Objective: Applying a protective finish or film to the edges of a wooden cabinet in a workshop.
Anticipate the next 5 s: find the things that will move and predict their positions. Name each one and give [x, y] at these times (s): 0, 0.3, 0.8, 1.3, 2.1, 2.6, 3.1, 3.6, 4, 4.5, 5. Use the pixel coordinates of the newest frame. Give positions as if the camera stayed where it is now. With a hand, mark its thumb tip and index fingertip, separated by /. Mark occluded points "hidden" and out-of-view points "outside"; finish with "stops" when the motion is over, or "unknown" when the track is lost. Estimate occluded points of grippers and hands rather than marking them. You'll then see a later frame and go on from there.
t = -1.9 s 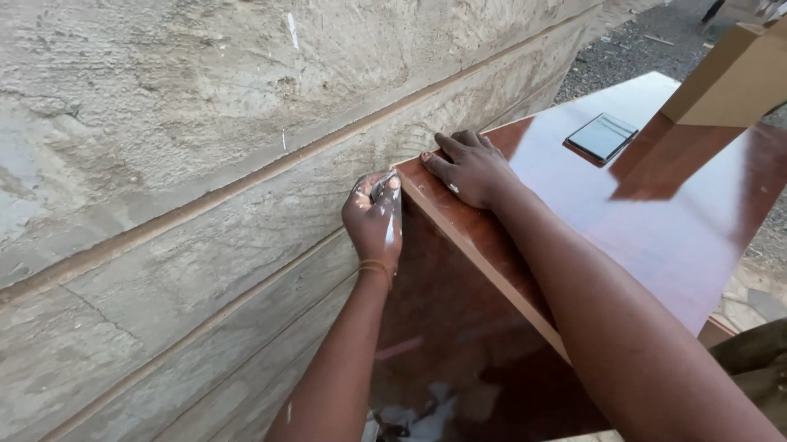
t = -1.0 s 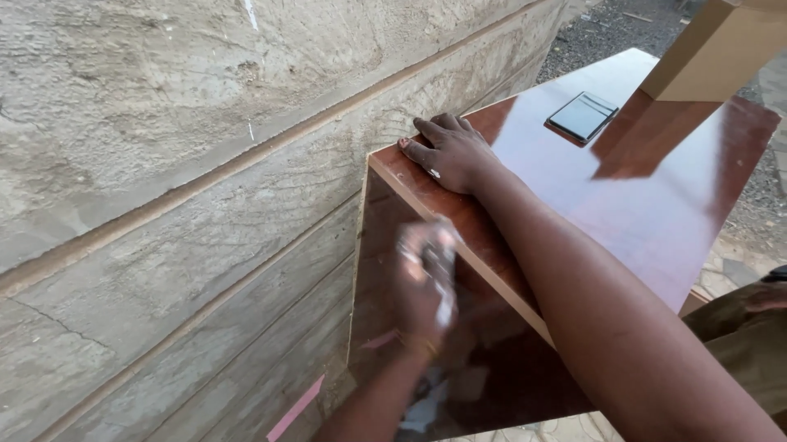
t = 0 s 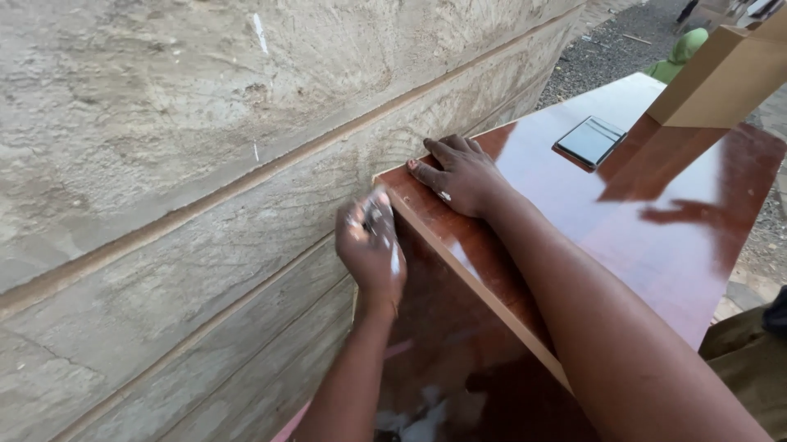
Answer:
folded piece of sandpaper: [373, 214] [388, 239] [433, 276] [405, 245] [413, 232] [399, 242] [401, 231] [459, 307] [486, 328] [461, 303] [435, 278]
left hand: [387, 204]/[384, 206] [402, 217]/[401, 219] [446, 260]/[442, 267] [423, 240]/[418, 245] [423, 215]/[422, 220] [401, 214]/[403, 224] [400, 208]/[403, 218] [460, 283]/[457, 298] [496, 321]/[496, 325] [474, 293]/[473, 303] [447, 271]/[448, 280]

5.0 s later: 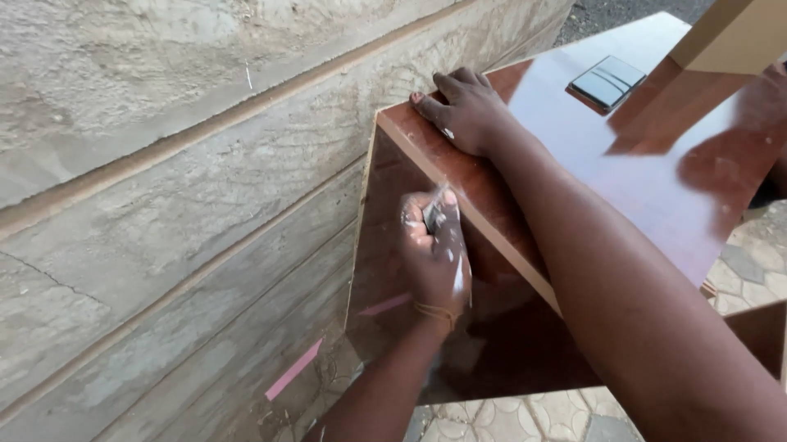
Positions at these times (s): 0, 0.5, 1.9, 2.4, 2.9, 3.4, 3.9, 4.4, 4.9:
folded piece of sandpaper: [437, 212] [463, 258] [574, 358] [529, 304] [588, 373] [578, 372] [598, 393] [589, 383] [576, 377]
left hand: [449, 205]/[449, 215] [465, 232]/[464, 245] [582, 339]/[580, 340] [532, 290]/[529, 285] [586, 349]/[587, 355] [585, 356]/[566, 336] [601, 367]/[575, 345] [606, 371]/[586, 359] [575, 328]/[548, 311]
right hand: [412, 101]/[433, 87] [415, 111]/[418, 101] [502, 208]/[497, 175] [503, 205]/[497, 170] [500, 202]/[495, 170] [503, 204]/[496, 171] [503, 204]/[496, 172] [509, 205]/[500, 171] [509, 202]/[499, 169]

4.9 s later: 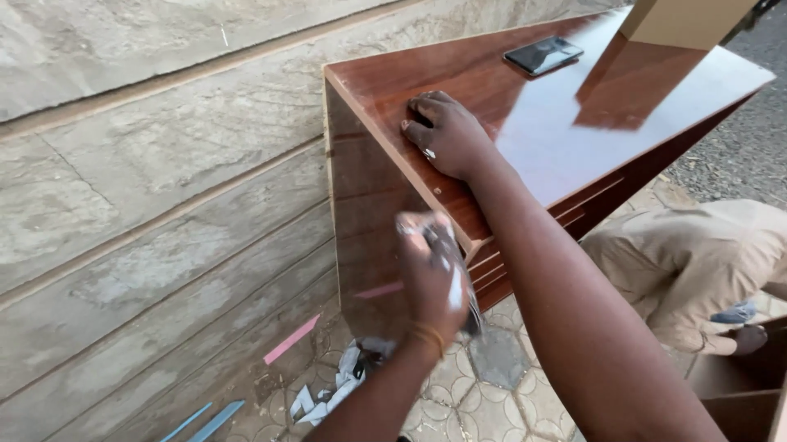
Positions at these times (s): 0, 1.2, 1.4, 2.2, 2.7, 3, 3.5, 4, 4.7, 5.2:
folded piece of sandpaper: [453, 264] [454, 261] [439, 251] [407, 204] [394, 190] [359, 136] [350, 143] [353, 143] [380, 165] [370, 157]
left hand: [450, 220]/[436, 213] [442, 227]/[444, 226] [428, 195]/[412, 193] [386, 139]/[366, 135] [368, 129]/[372, 138] [330, 75]/[326, 83] [331, 79]/[328, 87] [332, 77]/[330, 84] [362, 118]/[350, 116] [348, 105]/[353, 107]
right hand: [407, 123]/[409, 103] [405, 123]/[409, 109] [403, 124]/[408, 105] [400, 119]/[402, 104] [348, 60]/[349, 47] [349, 73]/[353, 68] [343, 57]/[346, 66] [345, 59]/[348, 65] [343, 58]/[345, 68] [337, 57]/[341, 66]

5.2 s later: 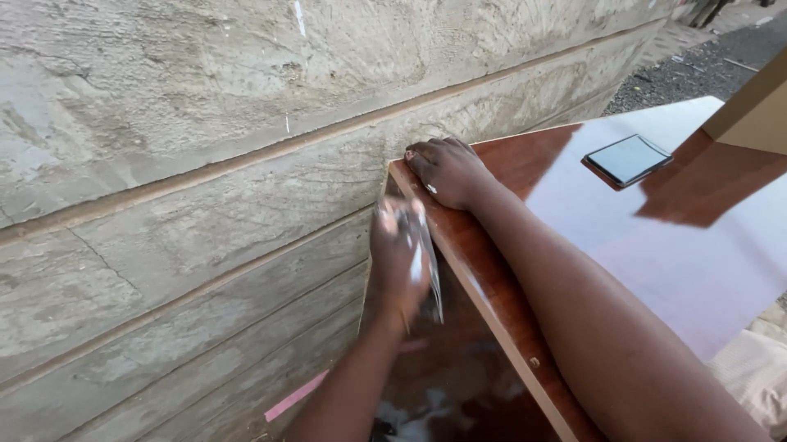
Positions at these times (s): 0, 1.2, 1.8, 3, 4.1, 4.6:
folded piece of sandpaper: [429, 270] [511, 410] [475, 396] outside outside outside
left hand: [412, 211]/[415, 210] [501, 358]/[502, 372] [465, 323]/[460, 339] outside [507, 329]/[530, 353] [508, 330]/[529, 357]
right hand: [403, 155]/[403, 159] [407, 153]/[409, 155] [487, 376]/[481, 294] outside outside/[567, 432] [553, 438]/outside

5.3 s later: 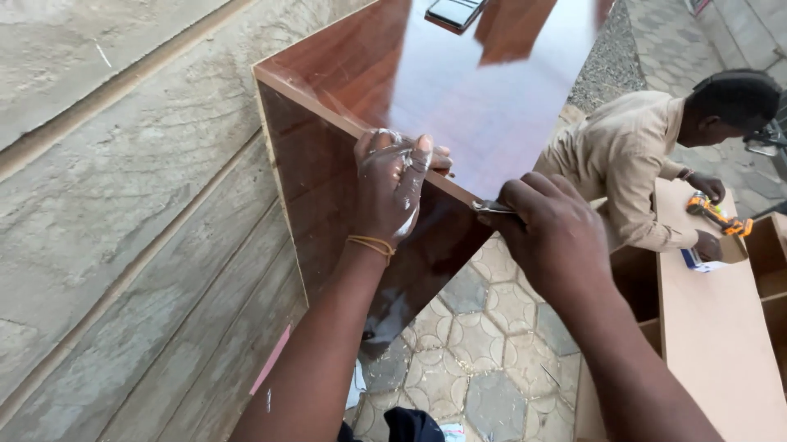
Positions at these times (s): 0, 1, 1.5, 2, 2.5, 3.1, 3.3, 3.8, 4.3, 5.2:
folded piece of sandpaper: [494, 207] [487, 193] [459, 190] [487, 202] [496, 200] [498, 200] [493, 198] [496, 199] [498, 198] [500, 208]
left hand: [429, 138]/[447, 154] [429, 139]/[449, 159] [434, 138]/[450, 160] [439, 147]/[451, 168] [477, 199]/[456, 165] [487, 207]/[470, 169] [493, 211]/[478, 172] [502, 223]/[491, 181] [501, 215]/[488, 183] [474, 183]/[474, 182]
right hand: [489, 212]/[509, 207] [474, 203]/[497, 200] [455, 194]/[478, 198] [474, 204]/[491, 204] [481, 204]/[513, 218] [490, 206]/[514, 216] [481, 204]/[511, 216] [504, 209]/[521, 216] [489, 197]/[504, 205] [486, 209]/[501, 208]

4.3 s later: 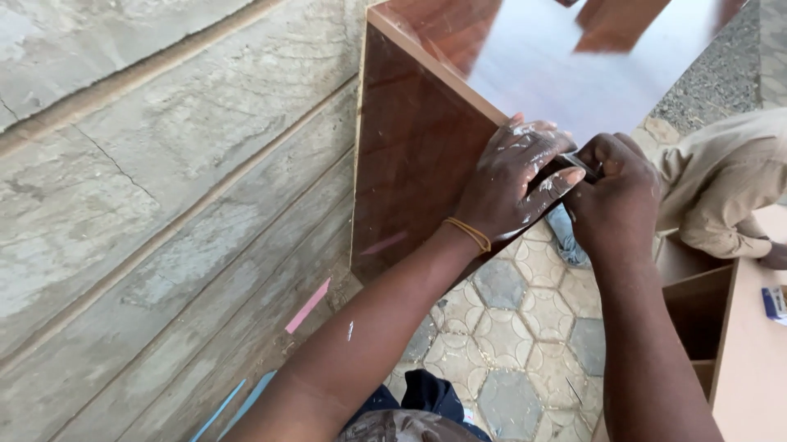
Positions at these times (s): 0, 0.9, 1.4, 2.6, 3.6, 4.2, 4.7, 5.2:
folded piece of sandpaper: [578, 165] [579, 174] [554, 147] [554, 144] [557, 153] [520, 112] [588, 169] [628, 180]
left hand: [580, 176]/[573, 145] [559, 141]/[557, 145] [546, 107]/[570, 107] [552, 114]/[562, 129] [533, 92]/[535, 105] [524, 73]/[519, 73] [534, 125]/[532, 113] [576, 199]/[573, 152]
right hand: [569, 163]/[582, 172] [563, 172]/[580, 174] [546, 160]/[565, 154] [558, 164]/[569, 155] [548, 164]/[562, 159] [513, 125]/[523, 114] [575, 177]/[587, 170] [602, 165]/[621, 164]

